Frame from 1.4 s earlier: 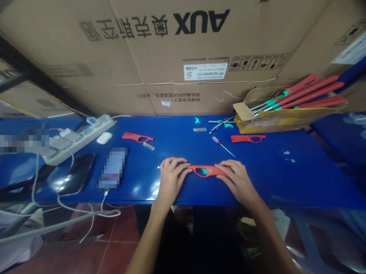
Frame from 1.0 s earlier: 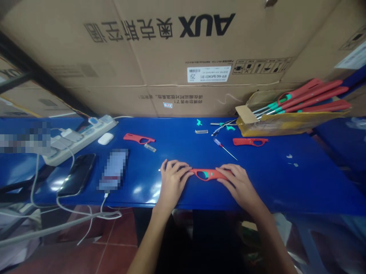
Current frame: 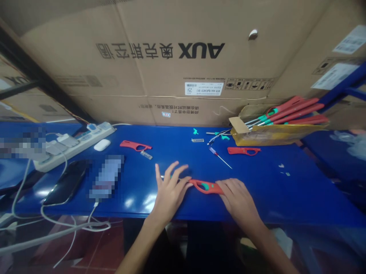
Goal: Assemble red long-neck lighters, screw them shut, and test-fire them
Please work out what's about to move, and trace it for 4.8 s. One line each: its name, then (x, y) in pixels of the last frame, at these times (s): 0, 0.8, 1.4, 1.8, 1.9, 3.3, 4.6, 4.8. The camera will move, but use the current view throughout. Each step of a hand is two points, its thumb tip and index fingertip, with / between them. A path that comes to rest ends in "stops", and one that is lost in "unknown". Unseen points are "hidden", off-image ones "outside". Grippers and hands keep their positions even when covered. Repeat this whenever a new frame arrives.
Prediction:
red long-neck lighter: (202, 186) (204, 212) (208, 232) (206, 224) (206, 222) (190, 184) (182, 175) (181, 173)
left hand: (189, 182)/(191, 178) (200, 211)/(216, 218) (205, 216)/(217, 236) (207, 212)/(216, 224) (209, 211)/(217, 223) (197, 180)/(194, 176) (182, 171)/(186, 167) (184, 170)/(186, 166)
right hand: (221, 190)/(215, 184) (208, 244)/(206, 214) (242, 188)/(223, 175) (205, 198)/(196, 197) (206, 198)/(198, 199) (286, 170)/(285, 172) (208, 190)/(204, 190) (208, 189)/(203, 191)

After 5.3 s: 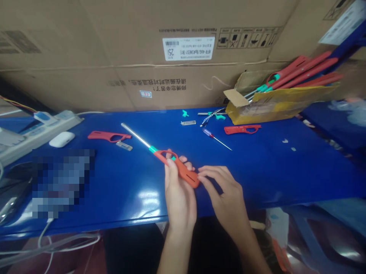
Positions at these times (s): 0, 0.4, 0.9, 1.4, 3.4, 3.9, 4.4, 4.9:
red long-neck lighter: (169, 160) (167, 161) (163, 162) (155, 161) (168, 158) (168, 158) (169, 157) (166, 155)
small screwdriver: (215, 138) (215, 138) (215, 138) (215, 138) hidden hidden (212, 181) (211, 176)
left hand: (171, 158)/(174, 153) (170, 159)/(173, 152) (166, 161)/(172, 155) (165, 165)/(177, 156) (170, 160)/(181, 155) stops
right hand: (204, 176)/(198, 179) (205, 179)/(196, 181) (194, 188)/(191, 178) (194, 186)/(191, 177) unknown

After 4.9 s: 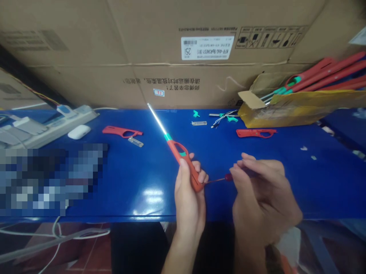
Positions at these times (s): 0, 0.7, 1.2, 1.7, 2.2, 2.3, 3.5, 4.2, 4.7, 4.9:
small screwdriver: (228, 177) (235, 180) (232, 176) (233, 175) (234, 177) (233, 177) (232, 178) (228, 179) (226, 179) (226, 181)
right hand: (238, 169)/(247, 160) (240, 174)/(259, 160) (244, 174)/(249, 153) (245, 175)/(249, 155) (238, 177)/(257, 159) (245, 175)/(251, 157) (239, 174)/(249, 161) (240, 177)/(251, 166) (242, 176)/(237, 162) (232, 177)/(237, 169)

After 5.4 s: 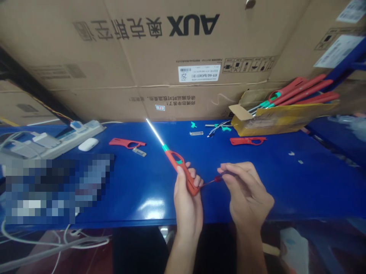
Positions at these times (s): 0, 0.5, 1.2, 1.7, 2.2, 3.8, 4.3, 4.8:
red long-neck lighter: (175, 161) (176, 161) (181, 159) (197, 152) (248, 140) hidden (302, 86) (305, 96)
small screwdriver: (217, 179) (217, 184) (221, 184) (228, 169) (232, 160) stops
left hand: (181, 165)/(190, 163) (180, 165)/(189, 163) (184, 165)/(194, 163) (204, 168)/(207, 167) (218, 199)/(207, 173) (196, 196)/(202, 189) stops
right hand: (225, 175)/(225, 167) (220, 179)/(224, 173) (219, 181)/(219, 172) (223, 153)/(220, 152) (246, 152)/(239, 156) unknown

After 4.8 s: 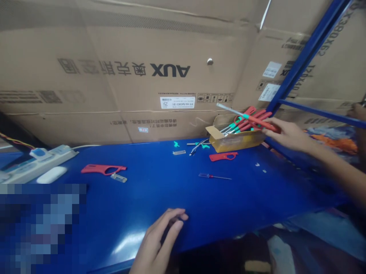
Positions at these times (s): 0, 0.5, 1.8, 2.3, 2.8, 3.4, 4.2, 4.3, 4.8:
red long-neck lighter: (256, 122) (238, 153) (242, 120) stops
red lighter casing half: (103, 170) (103, 170) (103, 170) (113, 167) (184, 145) (194, 167) (191, 169) stops
small clear fuel tank: (179, 153) (179, 153) (179, 153) (179, 153) (179, 153) (179, 153) (168, 154) stops
left hand: (181, 223)/(187, 213) (181, 222)/(187, 214) (121, 133)/(124, 132) (124, 166)/(121, 162) (184, 149)/(184, 132) (176, 158)/(177, 151) (164, 157)/(166, 152) (164, 156)/(165, 151) (161, 149)/(160, 145)
right hand: (262, 132)/(260, 129) (233, 159)/(232, 163) (206, 149)/(200, 150) (217, 146)/(210, 148) (199, 154)/(195, 140) (200, 166)/(195, 160) (202, 155)/(197, 147) (203, 151)/(197, 144) (186, 144)/(185, 140)

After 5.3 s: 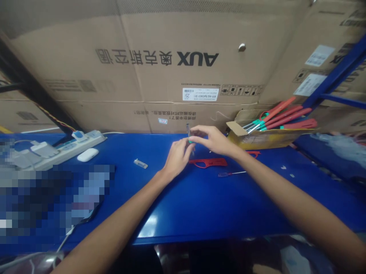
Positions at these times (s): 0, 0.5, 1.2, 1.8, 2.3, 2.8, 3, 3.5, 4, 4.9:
metal tube with green collar: (189, 139) (181, 138) (180, 137) (179, 134) (175, 134) (176, 136) (174, 133) (170, 135) (172, 136) (175, 140)
black igniter tube with wires: (216, 146) (217, 148) (216, 151) (220, 147) (213, 141) (212, 144) (212, 140) (210, 142) stops
left hand: (193, 143)/(194, 142) (187, 140)/(184, 137) (187, 139)/(181, 133) (185, 135)/(184, 135) (176, 130)/(176, 135) (177, 131)/(177, 137) (175, 131)/(176, 132) (180, 137)/(185, 133) (186, 140)/(188, 133) (189, 143)/(189, 142)
right hand: (192, 136)/(190, 133) (227, 148)/(217, 144) (217, 141)/(224, 143) (221, 149)/(222, 149) (216, 143)/(216, 143) (214, 146)/(214, 146) (216, 144)/(215, 144) (215, 146)/(214, 146) (214, 148)/(210, 146) (217, 145)/(211, 145)

